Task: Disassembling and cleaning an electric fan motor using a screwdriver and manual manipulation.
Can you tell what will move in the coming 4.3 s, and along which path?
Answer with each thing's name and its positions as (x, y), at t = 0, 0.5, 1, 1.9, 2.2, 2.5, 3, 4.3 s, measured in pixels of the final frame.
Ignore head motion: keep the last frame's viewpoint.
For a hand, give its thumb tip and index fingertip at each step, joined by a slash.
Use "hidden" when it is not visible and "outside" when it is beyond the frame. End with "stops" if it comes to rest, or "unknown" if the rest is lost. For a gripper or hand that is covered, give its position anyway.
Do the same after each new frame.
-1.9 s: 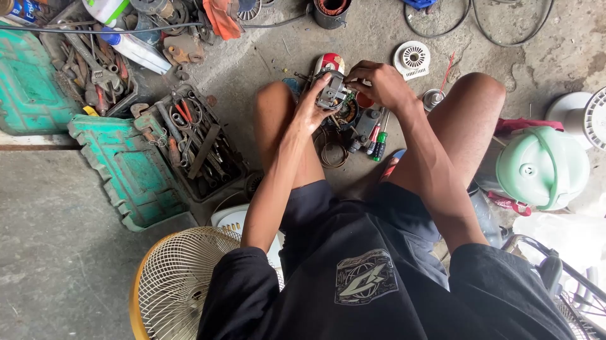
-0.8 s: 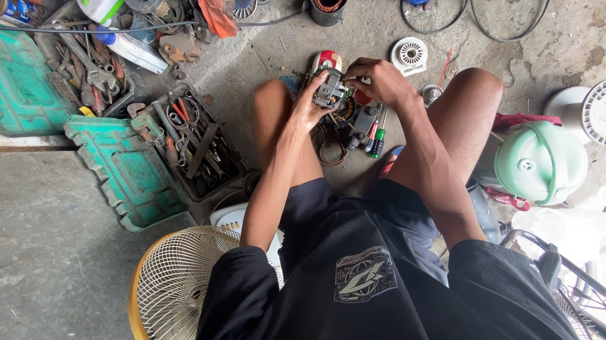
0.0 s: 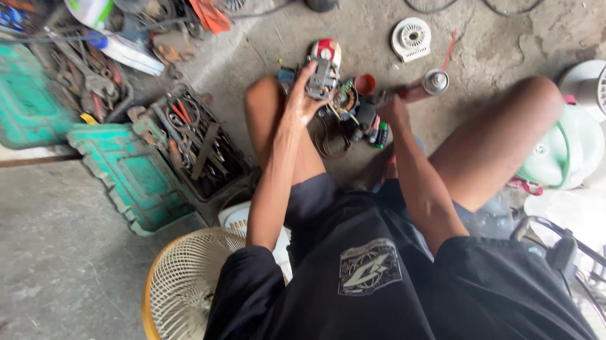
green and black screwdriver: (383, 134) (381, 126) (422, 66) (389, 53) (381, 56) (373, 66) stops
left hand: (312, 68)/(321, 63) (312, 60)/(316, 68) (311, 64)/(322, 63) (320, 68)/(325, 68) (320, 68)/(325, 69) (325, 69)/(327, 70) (322, 69)/(328, 69) (322, 64)/(321, 71)
right hand: (381, 106)/(390, 104) (377, 136)/(385, 136) (412, 73)/(418, 57) (374, 46)/(387, 23) (373, 49)/(385, 26) (361, 62)/(375, 28) (342, 68)/(361, 21) (348, 58)/(354, 33)

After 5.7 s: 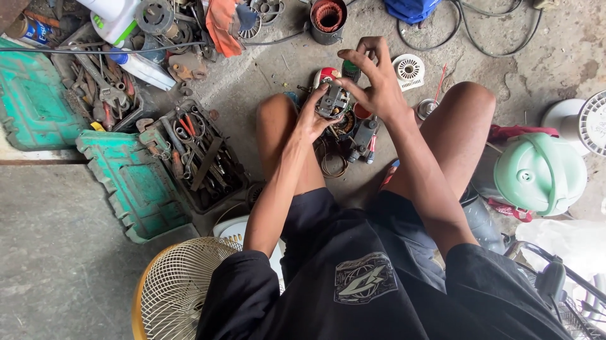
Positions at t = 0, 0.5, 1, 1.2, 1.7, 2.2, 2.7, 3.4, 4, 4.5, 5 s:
metal fan motor: (332, 100) (329, 99) (328, 100) (328, 100) (328, 99) (314, 85) (306, 82) (302, 86) (311, 85) (309, 74) (301, 77)
green and black screwdriver: (351, 69) (347, 75) (347, 74) (360, 72) (362, 70) (381, 91) (366, 114) (367, 107) (367, 116) (373, 98) (359, 103)
left hand: (324, 89)/(330, 83) (320, 86)/(330, 86) (320, 87)/(328, 86) (322, 83)/(323, 89) (324, 83)/(323, 88) (321, 91)/(303, 78) (329, 92)/(291, 64) (331, 92)/(288, 70) (334, 88)/(298, 75) (327, 73)/(288, 70) (315, 79)/(279, 70)
right hand: (332, 81)/(339, 53) (339, 84)/(332, 58) (347, 79)/(334, 47) (345, 77)/(345, 50) (349, 68)/(353, 55) (369, 103)/(395, 82) (368, 130)/(381, 113) (366, 120)/(377, 99) (365, 131)/(380, 110) (370, 104)/(383, 93) (364, 100)/(369, 115)

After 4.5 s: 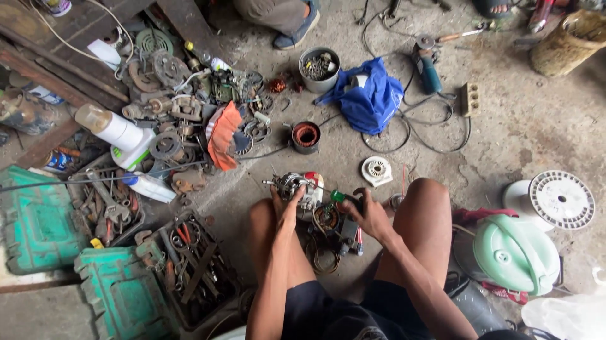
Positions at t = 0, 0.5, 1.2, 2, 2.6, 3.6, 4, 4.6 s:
metal fan motor: (291, 186) (285, 189) (284, 195) (292, 194) (286, 197) stops
green and black screwdriver: (347, 199) (336, 205) (338, 205) (342, 210) (349, 206) (346, 214) stops
left hand: (305, 184)/(273, 185) (296, 189)/(266, 185) (291, 191)/(261, 195) (308, 197)/(274, 190) (282, 190)/(282, 188) (296, 203)/(270, 198) (308, 206)/(272, 196) (303, 204)/(269, 200)
right hand: (345, 205)/(354, 194) (340, 202)/(348, 214) (338, 209)/(342, 194) (343, 211)/(349, 203) (344, 217)/(351, 196) (341, 223)/(346, 205) (340, 222)/(352, 202) (350, 212)/(362, 217)

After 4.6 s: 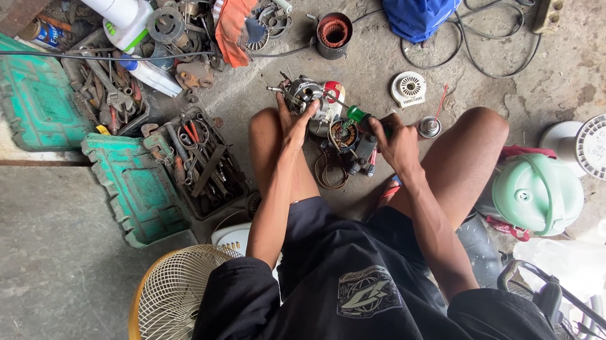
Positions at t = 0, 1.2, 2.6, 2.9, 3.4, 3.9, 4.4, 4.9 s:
left hand: (319, 104)/(281, 94) (319, 105)/(280, 95) (332, 106)/(296, 82) (330, 105)/(295, 80) (330, 104)/(294, 84) stops
right hand: (370, 120)/(382, 127) (370, 119)/(374, 138) (366, 120)/(373, 121) (361, 133)/(378, 122) (361, 129)/(379, 120) (366, 128)/(377, 127) (366, 138)/(376, 118) (359, 134)/(379, 118)

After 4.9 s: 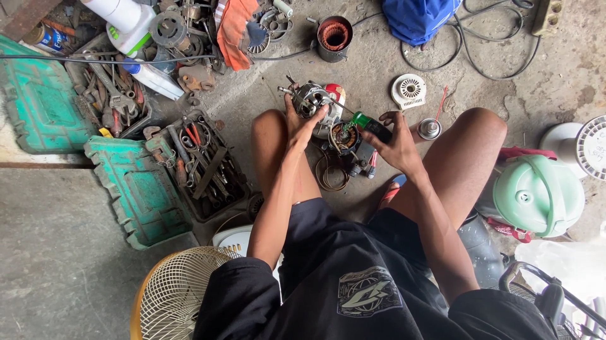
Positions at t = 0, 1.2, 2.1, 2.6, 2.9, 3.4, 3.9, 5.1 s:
green and black screwdriver: (370, 125) (370, 121) (371, 117) (368, 123) (368, 120) (365, 124) (368, 125) (359, 133)
left hand: (330, 107)/(297, 88) (327, 103)/(291, 89) (327, 108)/(291, 91) (327, 105)/(293, 90) (325, 107)/(288, 93) (328, 108)/(289, 93) (329, 110)/(292, 92) (341, 115)/(308, 79)
right hand: (361, 134)/(381, 118) (370, 139)/(383, 114) (379, 122)/(387, 135) (365, 133)/(382, 119) (366, 124)/(381, 130) (360, 134)/(376, 118) (360, 128)/(370, 129) (364, 129)/(361, 124)

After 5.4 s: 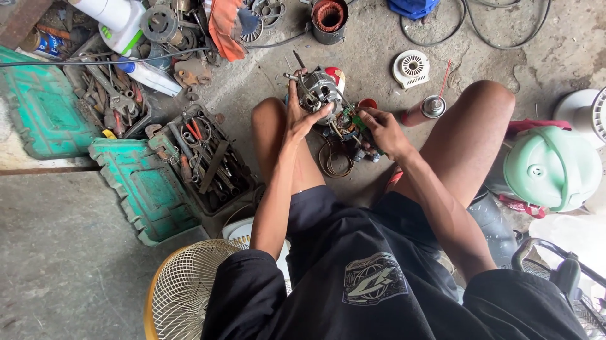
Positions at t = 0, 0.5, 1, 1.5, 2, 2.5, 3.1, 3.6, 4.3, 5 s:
green and black screwdriver: (363, 122) (374, 116) (360, 119) (358, 122) (366, 128) (358, 119) (368, 137) (360, 117) (363, 122) (364, 124)
left hand: (337, 105)/(309, 69) (341, 101)/(306, 69) (345, 101)/(309, 70) (345, 106)/(314, 73) (346, 108)/(312, 72) (349, 109)/(315, 76) (349, 115)/(319, 79) (347, 107)/(312, 77) stops
right hand: (363, 113)/(356, 115) (372, 115)/(367, 102) (356, 124)/(349, 105) (353, 123)/(348, 106) (366, 108)/(352, 102) (353, 123)/(357, 107) (364, 106)/(368, 117) (356, 121)/(359, 102) (358, 115)/(362, 118) (362, 103)/(368, 116)

